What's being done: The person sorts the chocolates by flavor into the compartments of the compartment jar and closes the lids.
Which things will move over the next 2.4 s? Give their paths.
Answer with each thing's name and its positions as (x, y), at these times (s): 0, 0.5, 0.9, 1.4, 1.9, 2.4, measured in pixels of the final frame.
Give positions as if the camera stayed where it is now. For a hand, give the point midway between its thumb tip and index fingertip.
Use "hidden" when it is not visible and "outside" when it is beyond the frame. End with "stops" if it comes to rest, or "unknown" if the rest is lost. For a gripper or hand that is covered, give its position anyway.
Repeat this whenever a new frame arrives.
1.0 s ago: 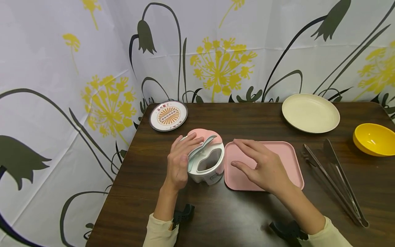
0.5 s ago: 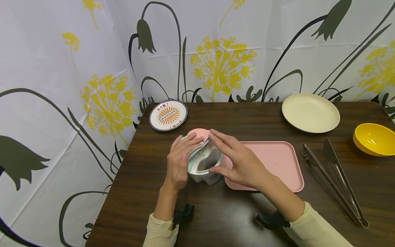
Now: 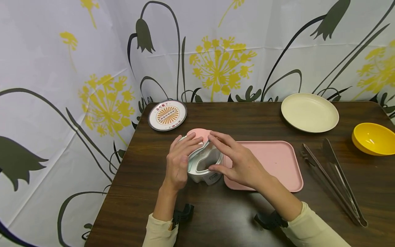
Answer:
pale blue flip lid of the compartment jar: (201, 149) (203, 151) (206, 153) (207, 156) stops
left hand: (188, 150) (190, 152) (193, 154) (195, 155) stops
right hand: (202, 153) (206, 154) (208, 155) stops

